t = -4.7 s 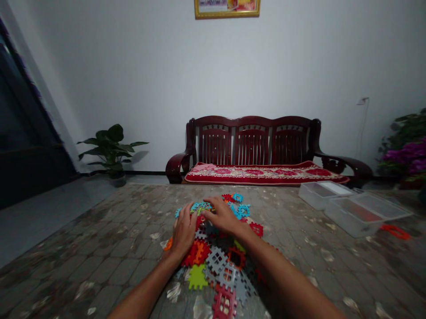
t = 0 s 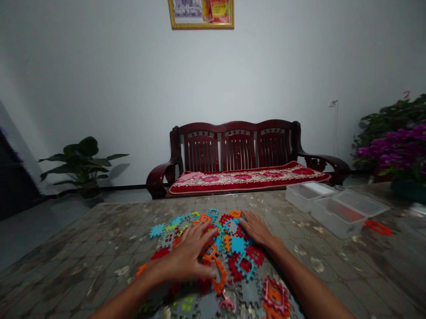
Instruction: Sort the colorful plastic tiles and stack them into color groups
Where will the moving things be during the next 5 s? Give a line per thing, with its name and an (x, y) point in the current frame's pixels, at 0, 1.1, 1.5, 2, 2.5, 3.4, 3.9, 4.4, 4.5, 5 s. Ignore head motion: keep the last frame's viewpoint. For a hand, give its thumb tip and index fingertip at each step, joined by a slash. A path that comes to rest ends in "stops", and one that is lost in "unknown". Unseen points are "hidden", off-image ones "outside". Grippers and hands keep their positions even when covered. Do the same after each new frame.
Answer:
pile of colorful plastic tiles: (220, 257) (200, 257) (195, 257) (203, 261) (201, 258) (203, 260) (201, 256) (197, 254) (194, 255) (191, 253)
left hand: (211, 276)/(216, 230) (218, 301)/(227, 256) (221, 261)/(228, 231) (177, 221)/(173, 209) (163, 233)/(160, 230) (169, 241)/(169, 232) outside/(256, 298) (259, 298)/(255, 272) (250, 285)/(250, 265) (232, 257)/(244, 246)
right hand: (239, 220)/(240, 211) (221, 223)/(219, 223) (221, 224)/(222, 225) (219, 210)/(217, 211) (234, 234)/(234, 221) (241, 253)/(241, 234) (253, 230)/(254, 220) (243, 236)/(239, 236) (242, 238)/(238, 237) (235, 226)/(233, 227)

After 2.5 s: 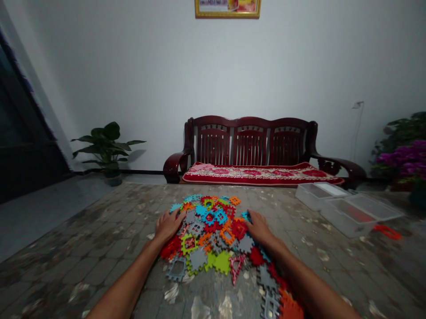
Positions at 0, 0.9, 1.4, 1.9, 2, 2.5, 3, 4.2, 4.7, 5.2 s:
pile of colorful plastic tiles: (214, 237) (217, 238) (215, 235) (211, 232) (210, 233) (208, 230) (217, 238) (208, 239) stops
left hand: (183, 212)/(179, 210) (189, 219)/(187, 212) outside/(266, 271) (267, 273)/(264, 253) (259, 262)/(260, 247) (245, 237)/(255, 231) (206, 209)/(207, 199) (179, 214)/(181, 211) (174, 211)/(177, 210) (175, 213)/(178, 212)
right hand: (244, 221)/(245, 211) (252, 236)/(252, 222) (263, 219)/(263, 212) (255, 223)/(250, 223) (253, 224)/(249, 224) (248, 213)/(245, 215) (248, 203)/(243, 201) (232, 204)/(230, 204) (244, 213)/(242, 210) (246, 221)/(245, 209)

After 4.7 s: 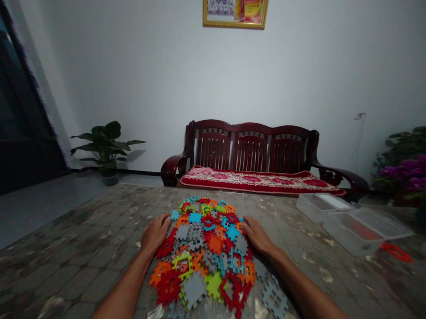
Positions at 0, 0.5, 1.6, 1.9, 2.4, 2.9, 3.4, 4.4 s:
orange plastic tile: (229, 209) (229, 209) (260, 214) (266, 213) (280, 214) (284, 217) stops
orange plastic tile: hidden hidden (229, 209) (229, 209) (229, 209) (229, 209) (239, 211) (262, 217)
right hand: (242, 223)/(239, 218) (243, 232)/(243, 218) (263, 225)/(259, 215) (267, 224)/(261, 215) (283, 225)/(276, 217) (254, 220)/(245, 211) (243, 213)/(238, 214) (263, 218)/(265, 216)

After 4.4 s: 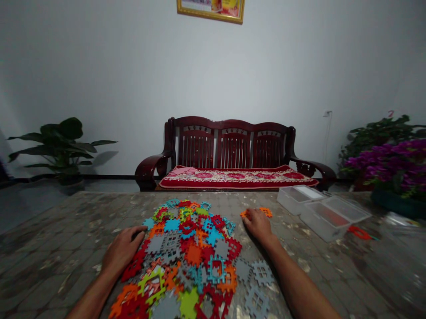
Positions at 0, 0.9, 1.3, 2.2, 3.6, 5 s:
pile of colorful plastic tiles: (185, 257) (185, 257) (185, 257) (189, 258) (204, 259) (204, 259)
orange plastic tile: (245, 214) (264, 209) (272, 212) stops
orange plastic tile: hidden hidden hidden (212, 236) (249, 220) (267, 209)
left hand: (142, 231)/(146, 229) (140, 218)/(140, 214) (152, 219)/(157, 211) (158, 211)/(161, 205) (166, 215)/(168, 210) (167, 219)/(169, 217)
right hand: (246, 216)/(248, 213) (265, 213)/(268, 211) (240, 216)/(239, 208) (214, 242)/(209, 239) (252, 217)/(250, 211) (266, 212)/(269, 210)

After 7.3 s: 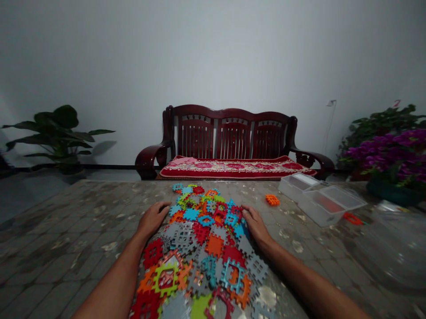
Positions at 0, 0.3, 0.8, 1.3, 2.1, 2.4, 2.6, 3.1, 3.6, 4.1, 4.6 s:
pile of colorful plastic tiles: (202, 248) (201, 252) (202, 249) (199, 236) (200, 237) (201, 232) (198, 239) (198, 239) (197, 239) (194, 231) (197, 234)
left hand: (168, 207)/(171, 205) (165, 200)/(168, 199) outside/(210, 264) (225, 318)/(219, 274) (197, 218)/(195, 221) (215, 261)/(215, 233) outside/(250, 275) (261, 310)/(247, 257) (260, 279)/(248, 258) (229, 226)/(232, 225) (181, 245)/(181, 218)
right hand: (244, 212)/(240, 207) (244, 248)/(242, 223) outside/(233, 271) (231, 285)/(219, 253) (219, 207)/(215, 203) (242, 212)/(239, 207) (252, 225)/(250, 215) (248, 238)/(244, 226) (244, 231)/(243, 225) (230, 207)/(228, 204) (218, 226)/(219, 210)

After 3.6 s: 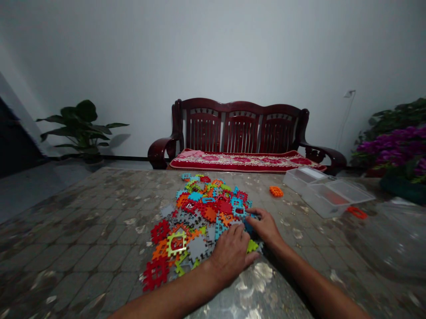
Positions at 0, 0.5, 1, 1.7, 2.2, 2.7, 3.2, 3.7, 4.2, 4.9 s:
pile of colorful plastic tiles: (203, 222) (200, 214) (202, 218) (204, 212) (205, 209) (201, 206) (201, 213) (204, 212) (204, 210) (206, 207)
left hand: (259, 257)/(248, 239) (232, 210)/(235, 210) (189, 223)/(189, 201) (175, 260)/(178, 226) (177, 244)/(187, 222) (192, 217)/(198, 208) (185, 201)/(190, 193) (162, 290)/(174, 225) (178, 259)/(182, 233) (187, 219)/(191, 214)
right hand: (246, 216)/(245, 212) (234, 194)/(232, 191) (222, 209)/(223, 196) (196, 262)/(192, 231) (201, 239)/(194, 224) (206, 207)/(200, 198) (211, 194)/(211, 184) (191, 283)/(194, 228) (188, 269)/(190, 227) (199, 219)/(195, 199)

